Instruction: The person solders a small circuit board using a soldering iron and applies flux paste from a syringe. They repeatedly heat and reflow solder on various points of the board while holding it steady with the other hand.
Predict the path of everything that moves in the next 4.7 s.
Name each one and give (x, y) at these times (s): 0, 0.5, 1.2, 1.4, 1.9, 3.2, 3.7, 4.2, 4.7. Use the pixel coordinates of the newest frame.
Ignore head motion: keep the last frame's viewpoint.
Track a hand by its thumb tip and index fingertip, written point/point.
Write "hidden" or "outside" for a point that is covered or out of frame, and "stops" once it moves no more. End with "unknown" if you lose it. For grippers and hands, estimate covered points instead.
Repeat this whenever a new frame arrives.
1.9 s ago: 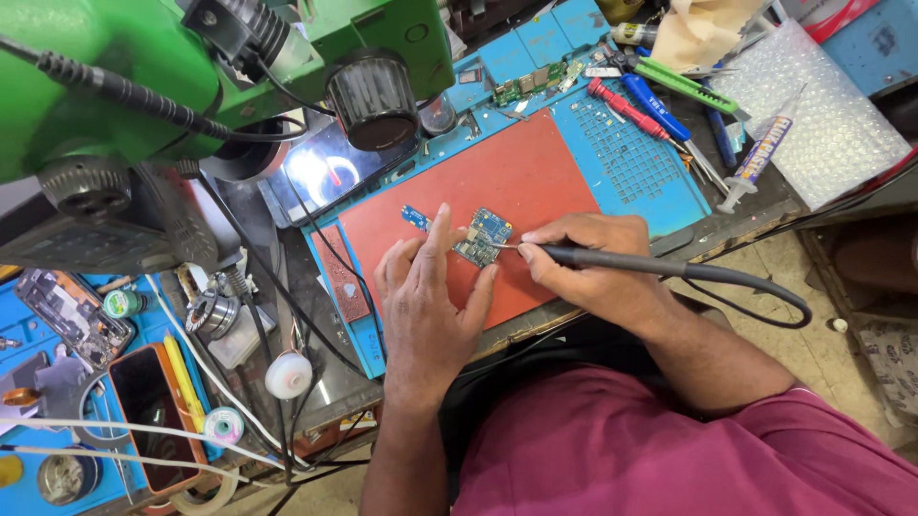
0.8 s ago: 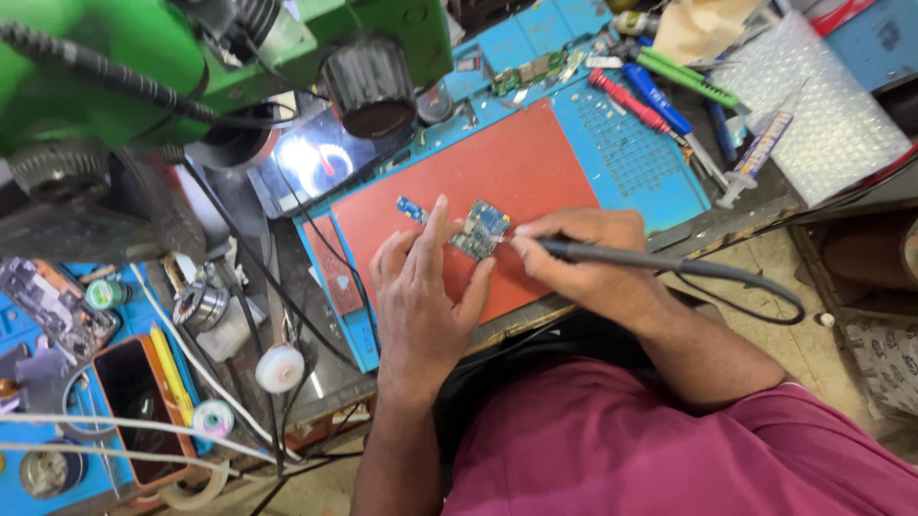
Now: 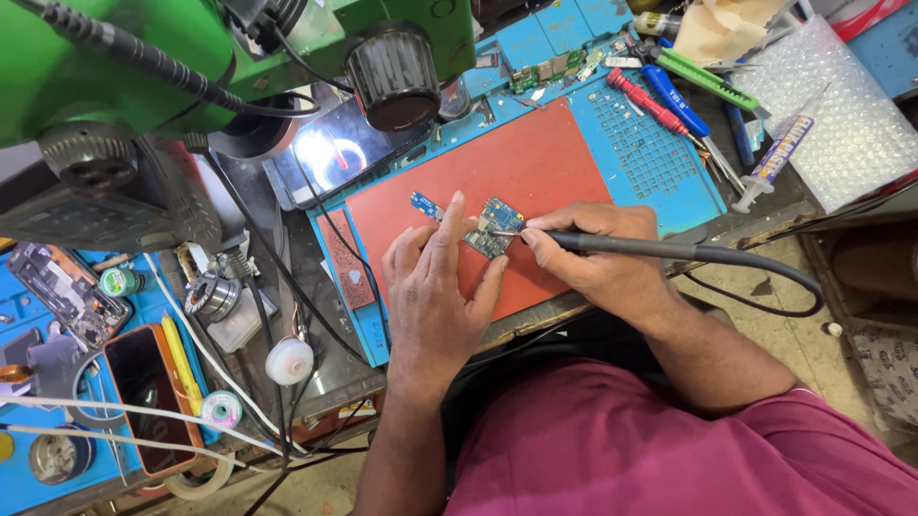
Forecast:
black soldering iron: (602, 245) (623, 249) (636, 252) (628, 258) (624, 258) (620, 256) (634, 264) (638, 270) (629, 268)
small blue circuit board: (492, 229) (497, 229) (537, 216) (521, 210) (528, 208) (523, 204) (535, 210) (537, 218) (527, 218)
left hand: (500, 264)/(456, 194) (509, 260)/(467, 196) (539, 237)/(509, 180) (527, 241)/(492, 175) (538, 234)/(483, 174) (529, 235)/(484, 173) (539, 241)/(494, 179) (543, 249)/(498, 188) (533, 249)/(489, 188)
right hand: (530, 234)/(536, 222) (555, 230)/(556, 213) (582, 230)/(581, 215) (575, 242)/(572, 227) (567, 240)/(566, 221) (567, 242)/(563, 220) (578, 247)/(575, 226) (582, 253)/(581, 233) (572, 250)/(573, 228)

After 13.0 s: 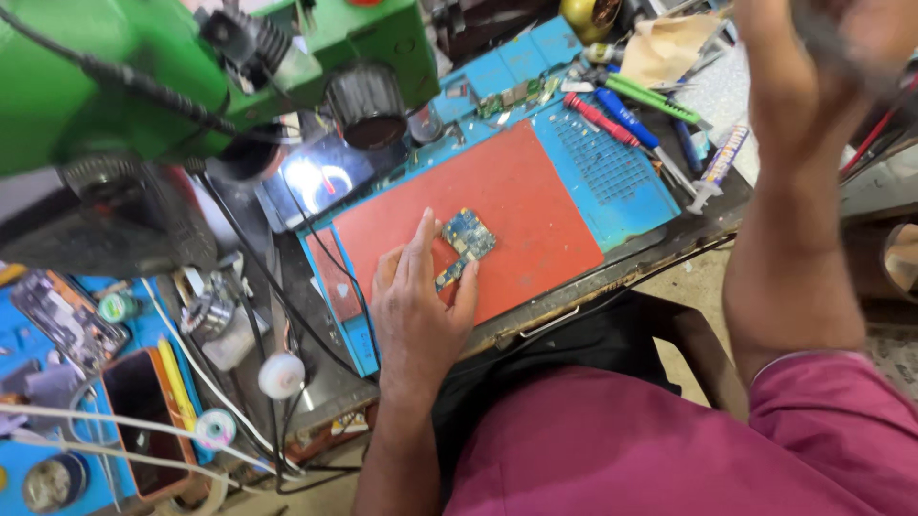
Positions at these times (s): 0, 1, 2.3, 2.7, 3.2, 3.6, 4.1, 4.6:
black soldering iron: (832, 40) (545, 276) (559, 233) (555, 229) (556, 226) (561, 223) (564, 226) (568, 230)
small blue circuit board: (468, 238) (454, 234) (455, 229) (452, 227) (452, 226) (455, 227) stops
left hand: (472, 266)/(426, 211) (466, 261)/(416, 207) (464, 260)/(403, 199) (464, 259)/(404, 199) stops
right hand: (791, 19)/outside (497, 263)/(492, 248) (492, 226)/(496, 221) (491, 225)/(495, 217) (490, 224)/(494, 217) (495, 222)/(501, 216) (498, 224)/(503, 219) (503, 224)/(505, 219)

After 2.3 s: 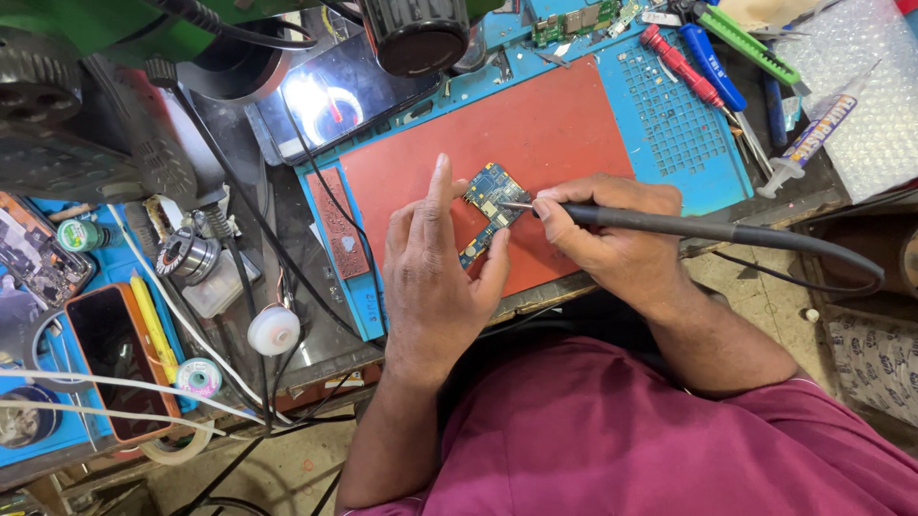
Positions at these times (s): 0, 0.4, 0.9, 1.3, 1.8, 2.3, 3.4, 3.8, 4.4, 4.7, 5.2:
black soldering iron: (625, 219) (621, 214) (622, 209) (629, 207) (632, 211) (638, 218) (662, 227) (609, 258) (600, 257) stops
left hand: (500, 237)/(437, 155) (500, 235)/(438, 155) (498, 235)/(438, 156) (502, 237)/(443, 155) (507, 238)/(447, 154) (510, 237)/(448, 156) (508, 240)/(440, 143) (490, 241)/(418, 149) stops
right hand: (542, 200)/(546, 193) (540, 198)/(545, 188) (539, 196)/(543, 187) (546, 194)/(552, 187) (550, 199)/(555, 192) (558, 199)/(558, 192) (592, 205)/(583, 185) (542, 232)/(541, 215) (533, 228)/(531, 211) stops

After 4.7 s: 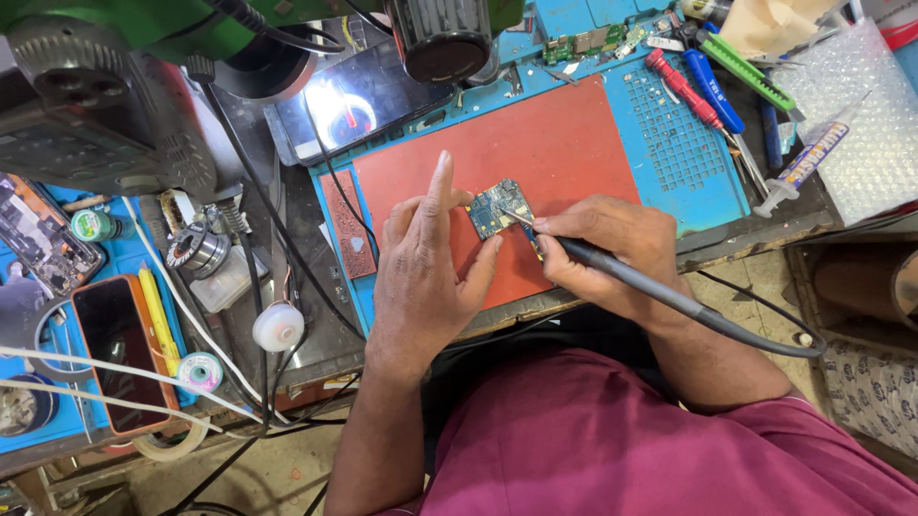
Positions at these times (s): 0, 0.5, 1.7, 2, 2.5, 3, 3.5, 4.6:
black soldering iron: (607, 265) (607, 262) (611, 261) (608, 259) (613, 260) (611, 262) (611, 262) (616, 240)

